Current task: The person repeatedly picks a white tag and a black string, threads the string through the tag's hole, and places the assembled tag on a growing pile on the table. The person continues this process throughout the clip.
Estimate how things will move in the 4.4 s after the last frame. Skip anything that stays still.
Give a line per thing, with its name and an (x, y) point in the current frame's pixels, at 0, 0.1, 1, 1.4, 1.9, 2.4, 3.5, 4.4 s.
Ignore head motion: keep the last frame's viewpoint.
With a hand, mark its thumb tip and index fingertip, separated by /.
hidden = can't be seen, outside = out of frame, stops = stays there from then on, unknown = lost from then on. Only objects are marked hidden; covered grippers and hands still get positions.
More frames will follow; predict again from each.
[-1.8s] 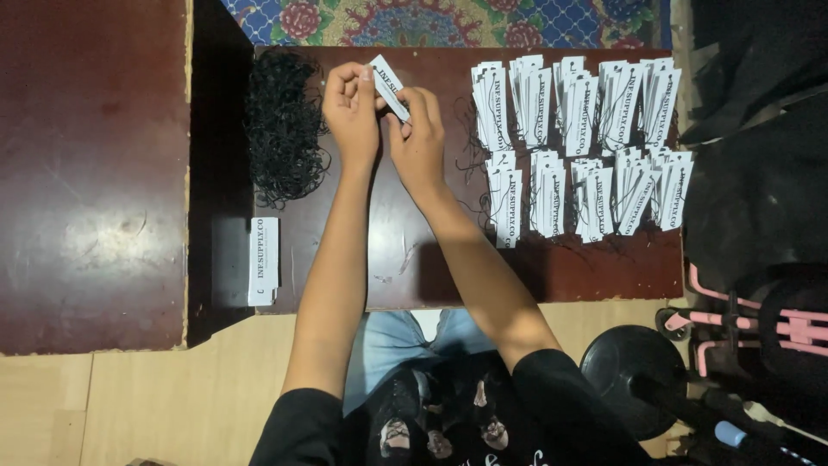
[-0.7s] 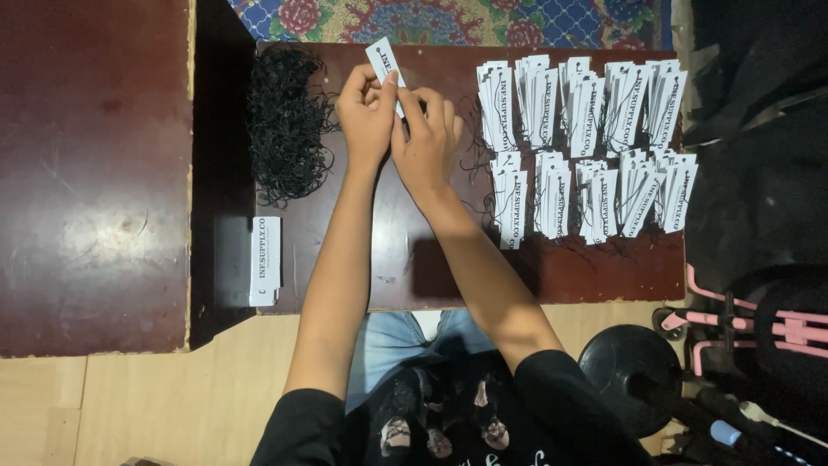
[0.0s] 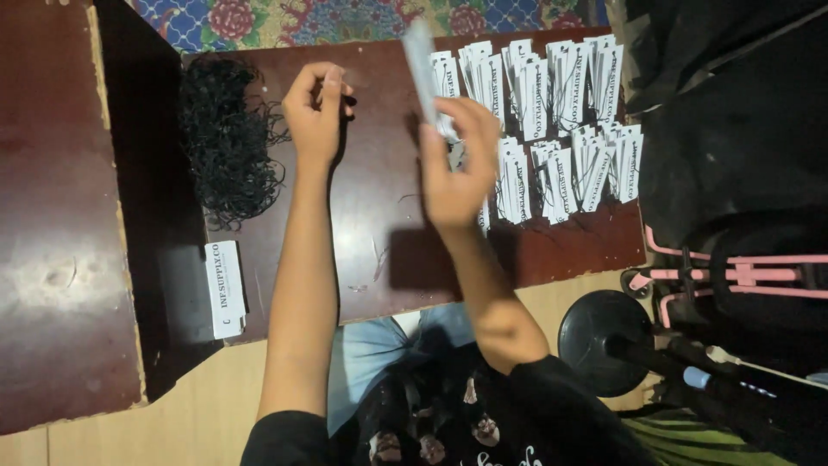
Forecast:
white printed tag: (422, 73) (507, 109) (611, 174) (600, 174) (591, 178) stops
thin black string: hidden hidden hidden hidden hidden (292, 99) (326, 84) (335, 83)
left hand: (333, 71)/(344, 81) (338, 72)/(347, 81) (349, 73)/(352, 84) (349, 72)/(352, 83) (331, 69)/(343, 83) (193, 106)/(249, 94) (266, 64)/(273, 112) (327, 71)/(334, 51)
right hand: (431, 124)/(433, 105) (498, 146)/(502, 128) (610, 203)/(620, 194) (564, 207)/(574, 199) (517, 183)/(515, 182) (328, 128)/(316, 98) (387, 61)/(386, 56) (340, 77)/(327, 65)

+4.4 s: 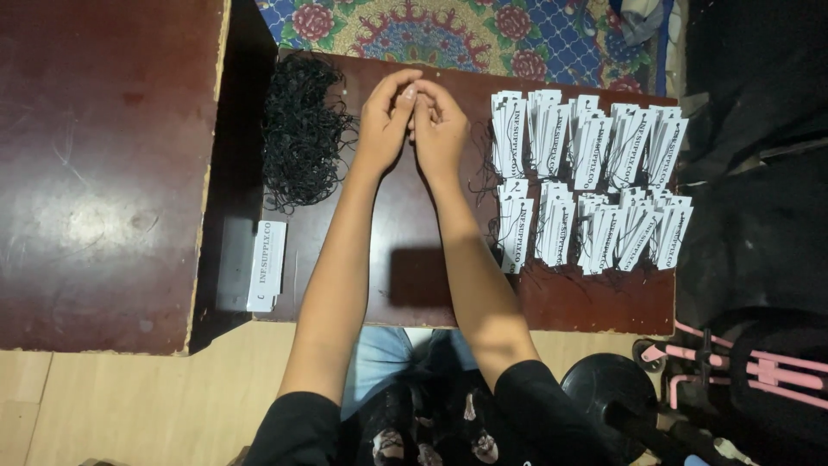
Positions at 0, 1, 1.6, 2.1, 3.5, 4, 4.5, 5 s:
white printed tag: (267, 265) (267, 265) (267, 265) (267, 265) (267, 265) (267, 265) (271, 249) (266, 245)
thin black string: (414, 101) (431, 109) (418, 95) (415, 93) (404, 104) (422, 103) stops
left hand: (411, 90)/(420, 74) (431, 113)/(435, 108) (413, 93)/(416, 98) (409, 91)/(412, 96) (416, 104)/(421, 109) stops
right hand: (419, 97)/(411, 84) (443, 91)/(434, 85) (426, 96)/(418, 92) (421, 97)/(418, 92) (420, 93)/(416, 101) (271, 266)/(282, 223) (275, 246)/(270, 215) (265, 223)/(256, 213)

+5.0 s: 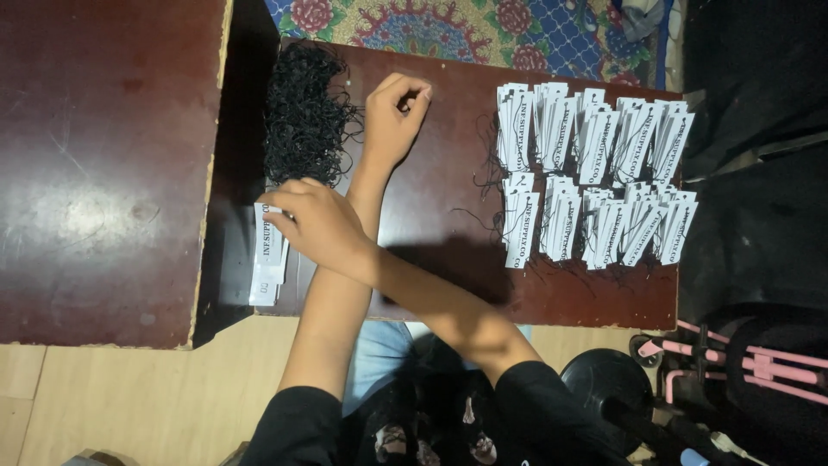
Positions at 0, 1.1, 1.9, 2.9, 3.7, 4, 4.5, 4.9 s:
white printed tag: (269, 236) (459, 101) (444, 103) (441, 114) (444, 120) (446, 122) (429, 120) (408, 90)
thin black string: (428, 89) (432, 94) (432, 93) (423, 92) (438, 102) (442, 105) (413, 99) (401, 106)
left hand: (427, 90)/(432, 99) (430, 97)/(437, 94) (431, 92)/(434, 92) (424, 91)/(431, 87) (439, 105)/(447, 104) (444, 107)/(447, 112) (417, 83)/(420, 87) (386, 65)/(391, 66)
right hand: (268, 214)/(259, 204) (463, 103)/(477, 78) (451, 125)/(440, 104) (434, 120)/(430, 105) (445, 111)/(445, 106) (448, 113)/(446, 113) (421, 143)/(413, 146) (419, 145)/(418, 154)

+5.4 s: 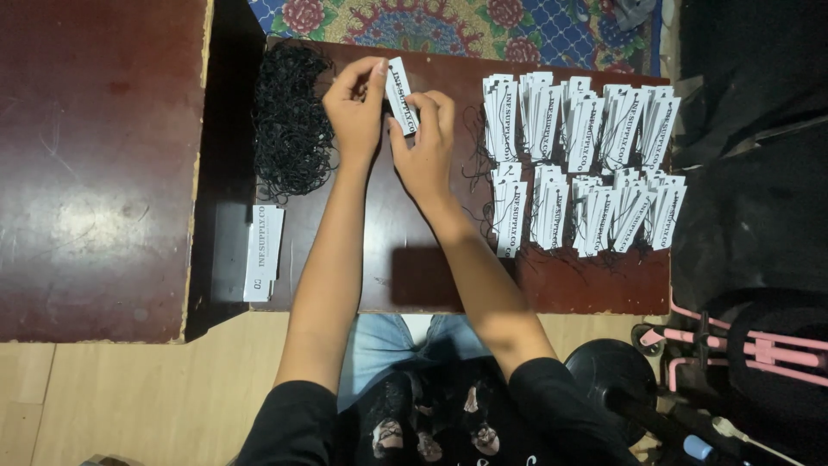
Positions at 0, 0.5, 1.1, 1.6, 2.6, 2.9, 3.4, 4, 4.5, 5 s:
white printed tag: (402, 96) (405, 94) (404, 89) (406, 86) (443, 66) (533, 66) (507, 115) (500, 106) (499, 115) (499, 115)
left hand: (381, 67)/(385, 62) (382, 67)/(388, 65) (386, 67)/(389, 63) (393, 71)/(387, 54) (383, 61)/(406, 73) (393, 63)/(410, 75) stops
right hand: (394, 120)/(405, 100) (402, 118)/(406, 101) (401, 116)/(407, 109) (404, 112)/(412, 109) (431, 99)/(445, 95) (520, 102)/(531, 103) (500, 133)/(512, 135) (485, 110)/(516, 114) (490, 108)/(514, 103) (475, 93)/(500, 99)

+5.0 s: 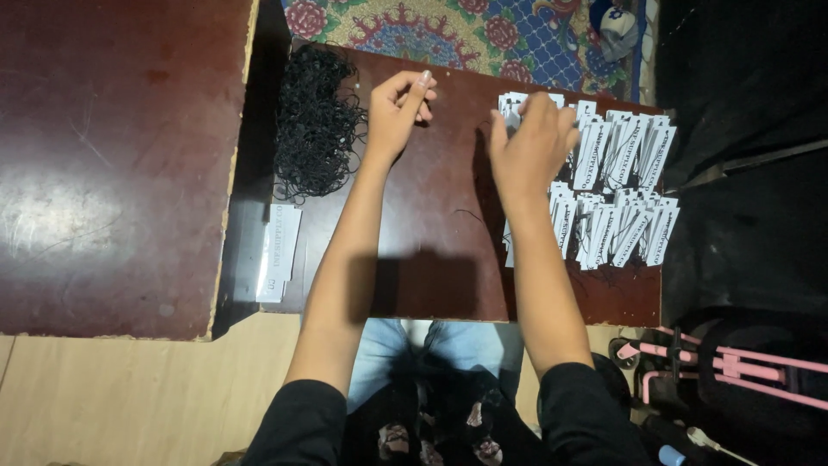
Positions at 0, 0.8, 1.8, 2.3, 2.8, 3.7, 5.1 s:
thin black string: hidden (364, 122) (370, 121) (384, 114) (393, 111) (415, 111) (428, 114)
left hand: (427, 78)/(436, 86) (282, 65)/(323, 73) (317, 62)/(349, 74) (370, 65)/(387, 89) (392, 95)/(396, 103) (397, 101)/(379, 125) (414, 112)/(416, 100)
right hand: (495, 111)/(519, 118) (400, 142)/(380, 121) (393, 147)/(358, 127) (383, 134)/(385, 132) (391, 128)/(390, 127) (447, 107)/(442, 106) (449, 108)/(445, 113)

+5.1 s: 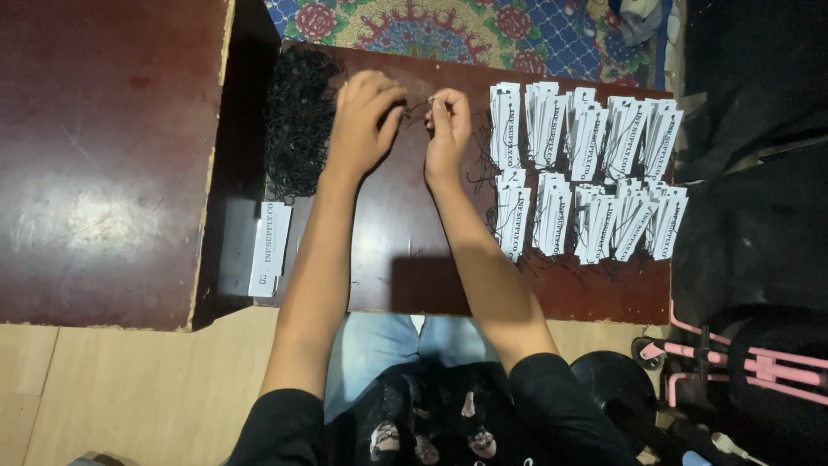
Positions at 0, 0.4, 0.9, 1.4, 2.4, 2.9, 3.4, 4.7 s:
thin black string: (417, 107) (403, 103) (403, 96) (401, 102) (426, 96) (409, 102) (406, 101) (418, 108)
left hand: (402, 106)/(404, 93) (379, 93)/(382, 97) (395, 106)/(412, 68) (392, 94)/(399, 99) (413, 114)/(414, 95) (407, 105)/(419, 82) (400, 105)/(414, 84) (417, 110)/(418, 114)
right hand: (438, 100)/(435, 105) (443, 104)/(433, 111) (409, 105)/(403, 105) (411, 100)/(408, 94) (449, 92)/(450, 82) (413, 102)/(411, 98) (416, 102)/(413, 92) (427, 105)/(422, 90)

